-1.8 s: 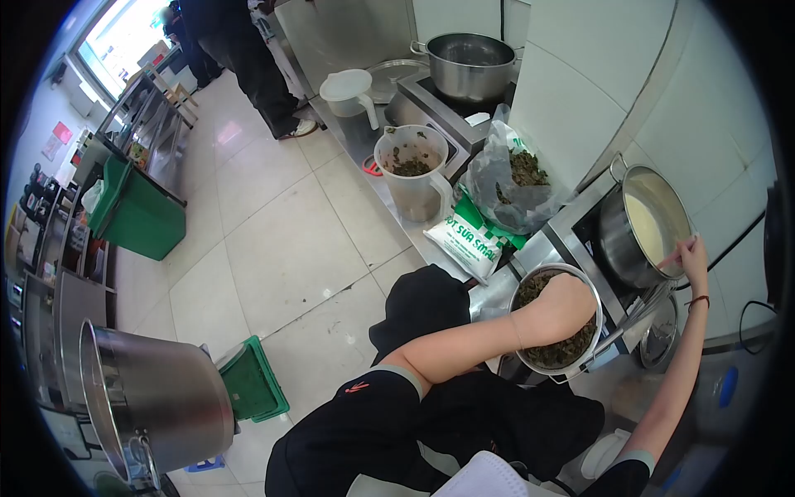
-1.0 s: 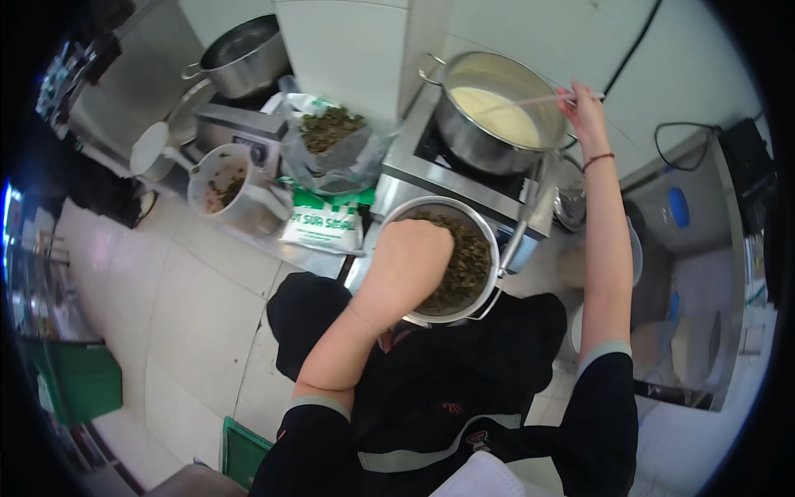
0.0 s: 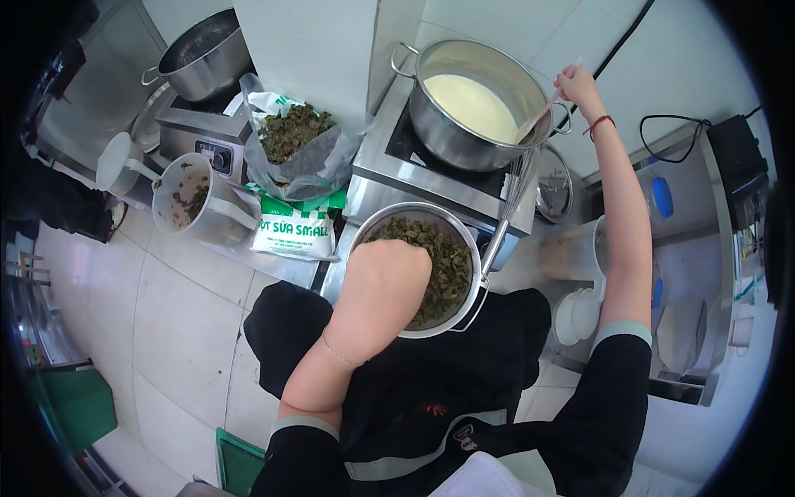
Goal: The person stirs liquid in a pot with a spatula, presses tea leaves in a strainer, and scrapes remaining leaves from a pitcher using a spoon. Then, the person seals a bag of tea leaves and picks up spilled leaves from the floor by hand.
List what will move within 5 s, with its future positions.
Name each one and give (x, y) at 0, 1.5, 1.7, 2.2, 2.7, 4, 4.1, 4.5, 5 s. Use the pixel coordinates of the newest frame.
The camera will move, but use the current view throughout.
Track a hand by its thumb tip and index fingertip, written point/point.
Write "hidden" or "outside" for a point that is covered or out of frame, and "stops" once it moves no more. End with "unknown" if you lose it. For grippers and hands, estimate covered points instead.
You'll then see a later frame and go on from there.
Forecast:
pink spatula: (544, 109) (531, 113) (511, 96) (516, 115) (494, 94) (507, 108) (518, 114) (493, 123) (493, 123)
left hand: (417, 271)/(405, 278) (419, 277)/(407, 282) (419, 275)/(408, 283) (419, 275)/(406, 280) (419, 280)/(412, 279) (425, 284)/(418, 284) (420, 289)/(414, 283) (453, 294)/(446, 284) (476, 284)/(473, 274)
right hand: (558, 75)/(559, 78) (549, 85)/(557, 88) (528, 81)/(537, 84) (532, 87)/(536, 91) (510, 86)/(518, 88) (518, 103)/(518, 105) (530, 114)/(533, 117) (520, 196)/(556, 167) (530, 293)/(531, 281)

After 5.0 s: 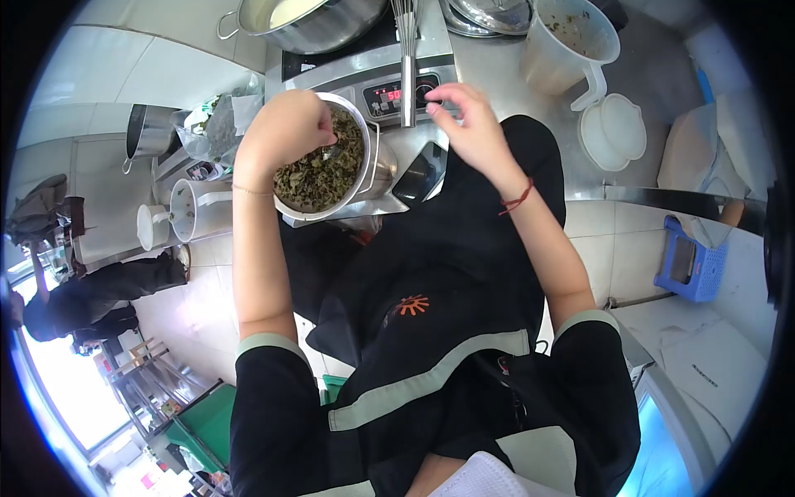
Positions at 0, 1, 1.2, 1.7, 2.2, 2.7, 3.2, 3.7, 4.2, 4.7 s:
metal spoon with red handle: (325, 152) (259, 191) (241, 190) (148, 169) (154, 171) (148, 185) (150, 183) (157, 174) stops
round metal mesh strainer: (317, 158) (314, 155) (310, 157) (269, 129) (176, 109) (193, 131) (186, 129) (154, 95) (291, 127) (313, 157)
clear plastic bag of tea leaves: (224, 124) (224, 124) (224, 124) (228, 129) (240, 135) (232, 139) (233, 138) (229, 127) stops
left hand: (326, 138)/(321, 131) (252, 215)/(250, 205) (239, 215)/(251, 219) (167, 157)/(178, 167) (177, 158)/(175, 170) (168, 165)/(165, 178) (173, 169)/(170, 181) (179, 163)/(176, 173) stops
right hand: (430, 111)/(432, 97) (358, 144)/(362, 133) (357, 134)/(361, 129) (319, 89)/(322, 84) (179, 97)/(179, 90) (199, 131)/(192, 131) (199, 122)/(192, 125) (174, 96)/(178, 90) (325, 74)/(328, 83) (352, 107)/(362, 125)

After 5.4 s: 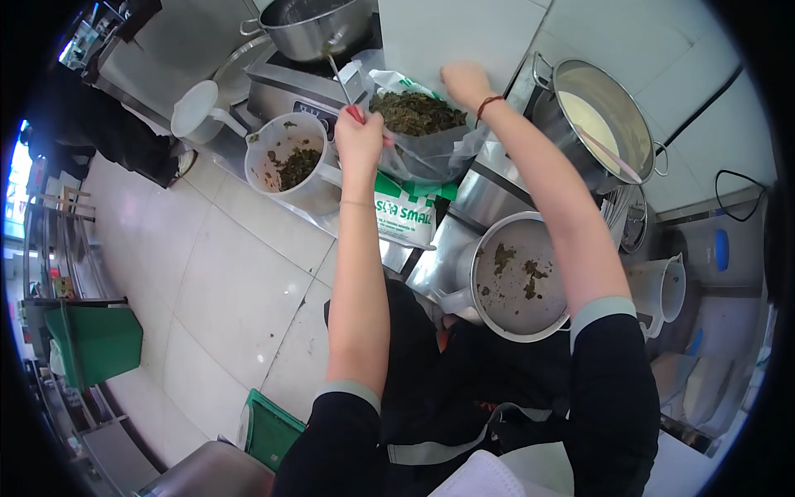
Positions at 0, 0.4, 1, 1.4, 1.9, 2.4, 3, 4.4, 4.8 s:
metal spoon with red handle: (343, 86) (298, 69) (315, 91) (271, 117) (124, 264) (93, 320) (439, 356) hidden hidden
clear plastic bag of tea leaves: (422, 127) (416, 111) (420, 135) stops
clear plastic pitcher with tea leaves: (294, 162) (294, 162) (294, 162) (283, 173) (285, 173) (586, 302) (607, 290) (611, 275) (608, 272)
left hand: (382, 117)/(369, 119) (359, 87)/(340, 96) (357, 103)/(343, 124) (308, 118)/(311, 140) (144, 237)/(166, 245) (164, 345)/(166, 334) (412, 383)/(408, 378) (558, 299)/(568, 280) (562, 294)/(575, 279)
right hand: (444, 80)/(448, 80) (445, 21)/(451, 8) (451, 88)/(456, 91) (343, 224)/(358, 193) (290, 161)/(304, 164) unknown

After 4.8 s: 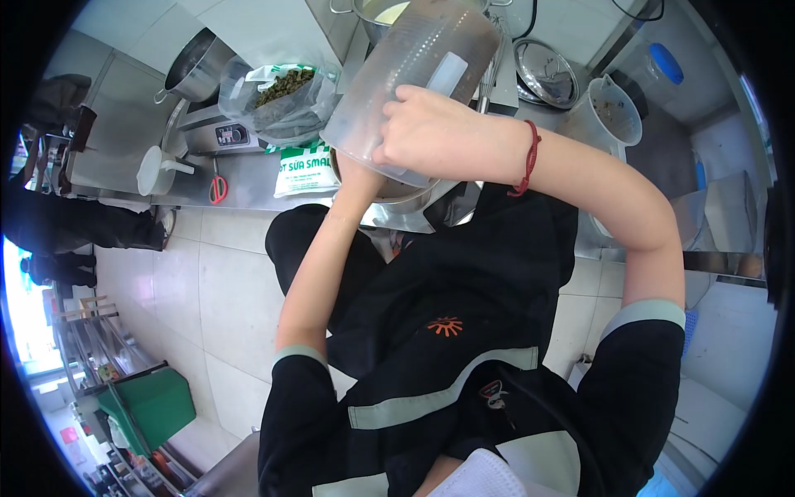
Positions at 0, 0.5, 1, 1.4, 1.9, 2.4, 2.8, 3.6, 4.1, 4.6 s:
clear plastic pitcher with tea leaves: (412, 84) (418, 78) (420, 83) (416, 78) (416, 83) (427, 71) (425, 71) (438, 72) (396, 74) (418, 65)
left hand: (392, 132)/(389, 111) (399, 120)/(400, 98) (381, 169)/(377, 166) (379, 171)/(374, 161) (394, 125)/(395, 91) (385, 132)/(376, 109) (386, 121)/(388, 104) (378, 160)/(378, 136) (381, 140)/(378, 122) (381, 154)/(377, 139)
right hand: (409, 149)/(398, 153) (409, 154)/(407, 156) (401, 162)/(388, 143) (377, 144)/(384, 90) (393, 143)/(446, 87) (400, 145)/(448, 85) (400, 146)/(449, 86) (387, 157)/(449, 83) (356, 179)/(385, 87) (384, 138)/(418, 56)

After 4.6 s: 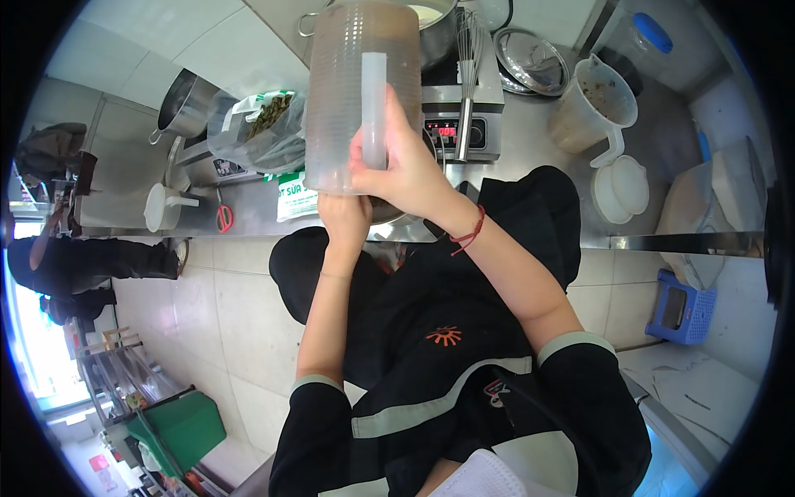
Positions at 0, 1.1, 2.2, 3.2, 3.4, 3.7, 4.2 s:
clear plastic pitcher with tea leaves: (364, 97) (357, 100) (351, 107) (360, 100) (357, 99) (356, 91) (368, 92)
left hand: (362, 178)/(357, 163) (362, 152)/(345, 137) (383, 160)/(380, 143) (368, 160)/(355, 149) (365, 178)/(357, 167) (355, 187)/(351, 168) (361, 196)/(356, 176)
right hand: (352, 170)/(374, 79) (349, 174)/(364, 88) (356, 198)/(361, 104) (371, 174)/(377, 86) (374, 169)/(379, 82) (379, 154)/(386, 76) (395, 163)/(393, 124)

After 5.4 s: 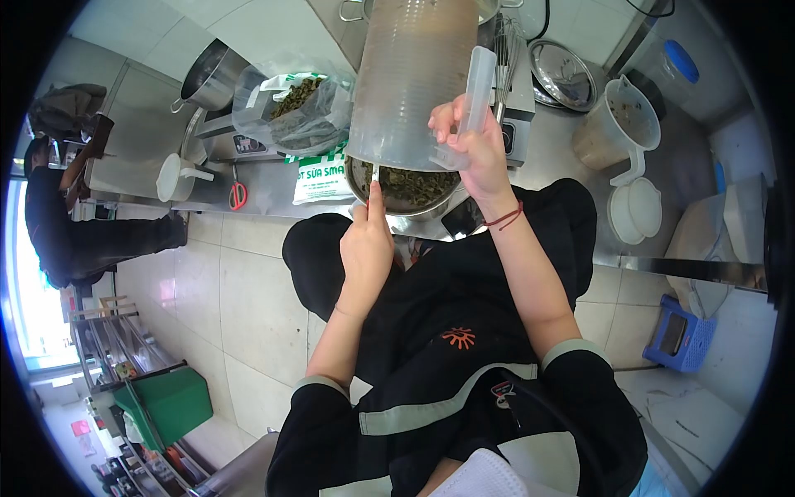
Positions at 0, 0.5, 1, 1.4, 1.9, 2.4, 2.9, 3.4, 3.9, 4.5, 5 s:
metal spoon with red handle: (375, 174) (371, 172) (370, 168) (370, 148) (382, 160) (393, 170) (391, 155) (383, 152) (391, 134) (391, 161) (388, 155)
clear plastic pitcher with tea leaves: (412, 80) (405, 76) (398, 75) (401, 76) (407, 74) (403, 79) (400, 69) (389, 75) (387, 75) (397, 81) (388, 70)
left hand: (377, 216)/(373, 184) (376, 211)/(369, 184) (372, 204)/(367, 181) (378, 182)/(371, 156) (401, 163)/(398, 151) (396, 205)/(390, 177) (390, 192)/(388, 172) (387, 184)/(383, 163) (393, 157)/(391, 143) (388, 189)/(387, 173) (385, 188)/(385, 169)
right hand: (452, 139)/(457, 116) (447, 121)/(452, 109) (447, 95)/(446, 95) (451, 86)/(447, 92) (456, 95)/(453, 99) (458, 103)/(457, 106) (462, 71)/(455, 75) (458, 70)/(450, 77) (447, 58)/(440, 67) (469, 75)/(466, 84) (464, 56)/(460, 64)

